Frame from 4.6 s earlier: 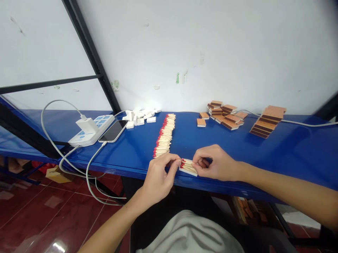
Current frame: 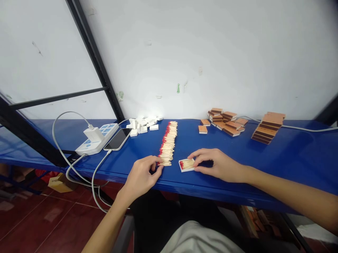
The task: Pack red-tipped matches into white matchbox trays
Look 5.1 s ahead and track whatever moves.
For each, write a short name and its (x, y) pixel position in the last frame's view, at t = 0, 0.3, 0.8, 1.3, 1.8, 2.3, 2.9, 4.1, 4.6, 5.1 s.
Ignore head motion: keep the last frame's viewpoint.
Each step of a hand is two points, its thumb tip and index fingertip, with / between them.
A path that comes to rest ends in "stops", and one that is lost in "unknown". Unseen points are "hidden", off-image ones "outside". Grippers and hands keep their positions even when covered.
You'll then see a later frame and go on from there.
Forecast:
small bunch of red-tipped matches: (165, 164) (165, 164) (166, 165) (167, 169) (167, 168) (167, 168) (167, 169) (168, 171) stops
left hand: (162, 165)/(163, 164) (162, 165)/(164, 164) (163, 166)/(163, 167) (163, 169)/(163, 172) (164, 168)/(164, 172) (161, 168)/(162, 170) (158, 171)/(163, 166) (167, 170)/(170, 171) (168, 171)/(168, 176) (169, 170)/(170, 174)
right hand: (195, 170)/(193, 170) (195, 169)/(192, 170) (196, 172)/(183, 156) (196, 169)/(183, 160) (197, 170)/(184, 162) (197, 170)/(184, 163) (197, 172)/(184, 164) stops

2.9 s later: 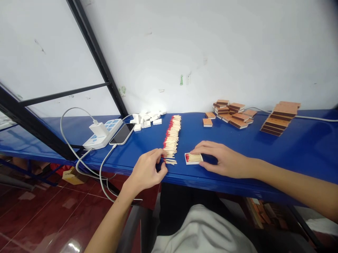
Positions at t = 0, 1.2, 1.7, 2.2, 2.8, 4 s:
small bunch of red-tipped matches: (171, 162) (172, 163) (174, 164) (174, 165) (178, 168) (192, 159)
left hand: (162, 164)/(167, 159) (170, 163)/(174, 164) (172, 164)/(172, 169) (172, 163)/(174, 167) (168, 168)/(177, 171) (183, 164)/(185, 161)
right hand: (201, 164)/(188, 157) (201, 166)/(189, 158) (202, 166)/(189, 158) (202, 166)/(189, 159) (202, 165)/(189, 157) (202, 166)/(194, 166)

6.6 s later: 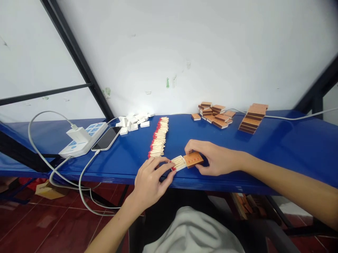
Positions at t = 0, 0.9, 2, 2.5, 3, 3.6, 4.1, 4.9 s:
orange-brown matchbox sleeve: (193, 159) (190, 158) (188, 162) (188, 163) (186, 164) (185, 164) (182, 167) (183, 166)
left hand: (172, 171)/(175, 166) (172, 171)/(175, 166) (172, 173)/(174, 160) (171, 174)/(175, 168) (171, 174)/(174, 168) (171, 174)/(174, 169) (175, 177)/(174, 175) (172, 176)/(177, 174)
right hand: (200, 165)/(190, 158) (194, 165)/(184, 157) (191, 171)/(183, 161) (190, 172)/(182, 162) (188, 173)/(180, 163) (189, 174)/(181, 164) (185, 177)/(176, 166) (185, 175)/(176, 167)

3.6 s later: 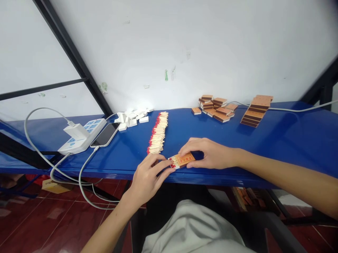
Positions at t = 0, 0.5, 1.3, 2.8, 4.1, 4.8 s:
orange-brown matchbox sleeve: (184, 160) (181, 163) (182, 161) (182, 162) (259, 101) (260, 100)
left hand: (171, 169)/(173, 164) (174, 172)/(173, 170) (172, 172)/(176, 169) (171, 171)/(176, 170) (100, 161)/(97, 171) (119, 153)/(109, 160)
right hand: (188, 169)/(180, 159) (184, 172)/(176, 161) (184, 170)/(176, 162) (185, 168)/(177, 162) (251, 112)/(253, 110) (230, 111)/(228, 111)

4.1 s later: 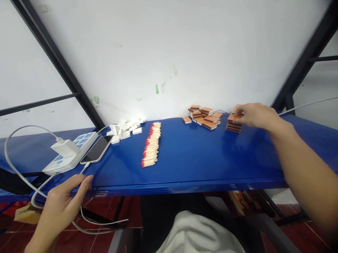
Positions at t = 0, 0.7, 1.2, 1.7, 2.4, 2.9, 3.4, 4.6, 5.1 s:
orange-brown matchbox sleeve: (186, 119) (186, 119) (186, 119) (186, 119) (182, 132) (181, 141) stops
empty white matchbox tray: hidden hidden hidden hidden (153, 174) (149, 177) (148, 175) (163, 174) (165, 168)
left hand: (93, 179)/(89, 190) (113, 168)/(102, 176) (134, 140)/(132, 134) (135, 141)/(141, 136) (149, 179)/(152, 161) (147, 183)/(151, 167) (147, 183)/(150, 168) (139, 171)/(146, 164) (134, 169)/(141, 165)
right hand: (234, 120)/(236, 118) (215, 120)/(214, 120) unknown

